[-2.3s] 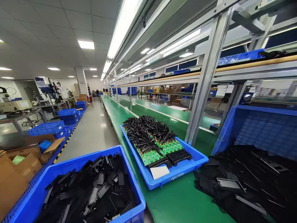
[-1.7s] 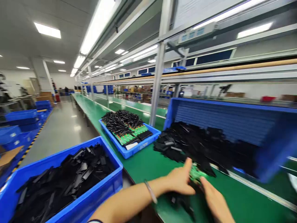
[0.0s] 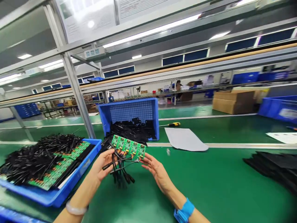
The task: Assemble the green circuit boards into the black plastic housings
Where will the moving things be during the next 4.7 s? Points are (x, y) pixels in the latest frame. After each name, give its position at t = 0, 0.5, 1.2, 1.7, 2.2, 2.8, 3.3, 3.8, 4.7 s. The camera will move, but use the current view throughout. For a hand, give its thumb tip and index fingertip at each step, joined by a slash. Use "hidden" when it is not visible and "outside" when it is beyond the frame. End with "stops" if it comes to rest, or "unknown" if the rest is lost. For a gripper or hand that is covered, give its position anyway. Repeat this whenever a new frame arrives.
strip of green circuit boards with cables: (129, 148) (145, 159) (147, 164) (146, 166) (149, 164) (148, 166) (148, 166) (141, 165) hidden
left hand: (115, 152)/(117, 150) (134, 152)/(138, 156) (144, 165)/(143, 170) (145, 166)/(144, 168) (142, 161)/(142, 162) (146, 169)/(145, 167) (145, 168)/(146, 166) (145, 175)/(137, 164) (116, 162)/(115, 156)
right hand: (150, 161)/(142, 156) (152, 153)/(149, 158) (148, 159)/(150, 164) (146, 164)/(149, 166) (149, 158)/(150, 159) (145, 165)/(147, 165) (146, 163)/(147, 164) (144, 165)/(143, 159) (151, 177)/(153, 175)

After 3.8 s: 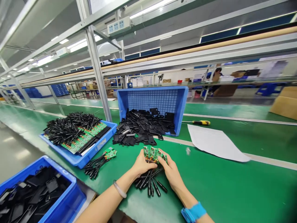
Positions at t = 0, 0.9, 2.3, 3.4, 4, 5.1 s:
green circuit board with two cables: hidden (159, 163) (159, 149) (158, 150) (154, 152) (151, 154)
left hand: (158, 165)/(149, 154) (128, 146)/(128, 140) (150, 159)/(150, 153) (154, 151)/(155, 147) (155, 153)/(154, 147) (154, 149)/(152, 149)
right hand: (158, 156)/(157, 150) (162, 169)/(165, 167) (163, 153)/(164, 156) (161, 154)/(164, 159) (158, 157)/(162, 160) (154, 160)/(155, 169)

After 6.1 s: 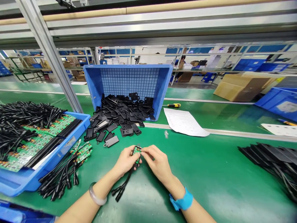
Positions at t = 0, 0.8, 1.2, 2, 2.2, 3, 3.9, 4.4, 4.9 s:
green circuit board with two cables: (136, 155) (137, 156) (137, 156) (137, 156) (137, 156) (135, 151) (135, 148) (139, 150) hidden
black plastic housing base: (136, 155) (137, 156) (136, 155) (136, 155) (136, 155) (135, 150) (136, 147) (140, 149) (141, 153)
black plastic housing cover: hidden hidden hidden hidden hidden hidden (138, 131) (146, 152) (142, 153)
left hand: (142, 153)/(142, 152) (140, 159)/(142, 161) (140, 159)/(142, 161) (140, 159)/(142, 161) (140, 160)/(142, 161) (142, 149)/(140, 147) (144, 153)/(140, 146) (149, 164)/(146, 152) (150, 161)/(148, 154)
right hand: (143, 152)/(140, 154) (142, 154)/(139, 155) (141, 154)/(139, 156) (141, 154)/(139, 156) (141, 154)/(139, 156) (163, 135)/(161, 137) (140, 129)/(139, 130) (148, 146)/(149, 143) (147, 144)/(146, 146)

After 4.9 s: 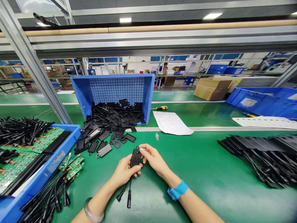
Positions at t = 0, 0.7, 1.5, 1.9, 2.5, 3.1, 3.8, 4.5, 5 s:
black plastic housing base: (135, 159) (158, 152) (184, 144) stops
black plastic housing cover: (136, 159) (158, 151) (184, 143) stops
green circuit board with two cables: hidden hidden hidden hidden (61, 168) (129, 156) (134, 147) (129, 153) (128, 155)
left hand: (143, 167)/(141, 159) (137, 163)/(138, 151) (106, 163)/(111, 157) (69, 172)/(64, 163) (61, 173)/(61, 169) (110, 153)/(111, 153) (129, 150)/(130, 148) (132, 152)/(130, 146) (131, 150)/(129, 148)
right hand: (139, 149)/(139, 151) (158, 150)/(155, 139) (144, 155)/(139, 149) (143, 158)/(138, 152) (139, 163)/(134, 160) (133, 161)/(129, 156) (142, 151)/(139, 149) (137, 158)/(131, 155) (135, 160)/(133, 158)

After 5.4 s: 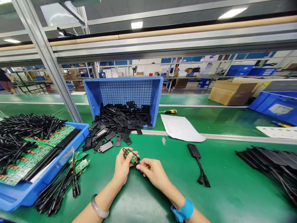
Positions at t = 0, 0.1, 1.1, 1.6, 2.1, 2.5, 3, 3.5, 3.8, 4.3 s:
green circuit board with two cables: (132, 157) (132, 157) (134, 162) (138, 167) (138, 168) (136, 160) (136, 158) (139, 160) (138, 159) hidden
black plastic housing base: (132, 157) (132, 157) (134, 161) (138, 166) (138, 167) (136, 159) (136, 157) (139, 159) (140, 161) (141, 162)
black plastic housing cover: hidden hidden hidden hidden hidden hidden hidden (146, 151) (142, 160) (142, 161)
left hand: (135, 152)/(132, 150) (135, 152)/(132, 151) (140, 156)/(140, 157) (145, 167)/(145, 168) (144, 169)/(143, 170) (144, 162)/(142, 157) (144, 159)/(144, 158) (148, 171)/(144, 157) (149, 176)/(146, 158) (150, 172)/(147, 159)
right hand: (137, 165)/(141, 173) (137, 164)/(140, 172) (140, 159)/(140, 165) (141, 161)/(139, 163) (141, 161)/(141, 165) (165, 141)/(162, 143) (127, 140)/(125, 138) (151, 147)/(151, 144) (146, 155)/(146, 153) (146, 154)/(148, 155)

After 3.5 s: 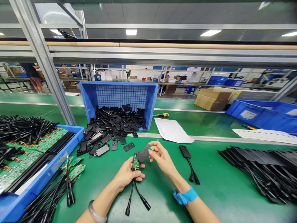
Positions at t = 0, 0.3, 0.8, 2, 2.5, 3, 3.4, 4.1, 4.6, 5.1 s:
black plastic housing base: (136, 162) (138, 164) (138, 164) (140, 161) (158, 157) (176, 154) stops
black plastic housing cover: (143, 154) (139, 163) (139, 164) (140, 160) (159, 157) (176, 153) stops
green circuit board with two cables: hidden hidden hidden hidden hidden (63, 166) (117, 159) (133, 159) stops
black plastic housing base: hidden hidden hidden hidden hidden hidden hidden (124, 160) (131, 160) (131, 158)
left hand: (146, 173)/(141, 160) (147, 178)/(143, 160) (148, 174)/(144, 162) (149, 177)/(141, 154) (141, 177)/(143, 162) (54, 181)/(58, 175) (103, 165)/(105, 161) (126, 148)/(129, 153) (134, 165)/(133, 155) (134, 161)/(133, 149)
right hand: (148, 149)/(148, 146) (144, 157)/(143, 155) (144, 157)/(145, 157) (138, 162)/(140, 149) (168, 153)/(165, 147) (143, 166)/(139, 160) (135, 170)/(128, 166) (144, 164)/(134, 160) stops

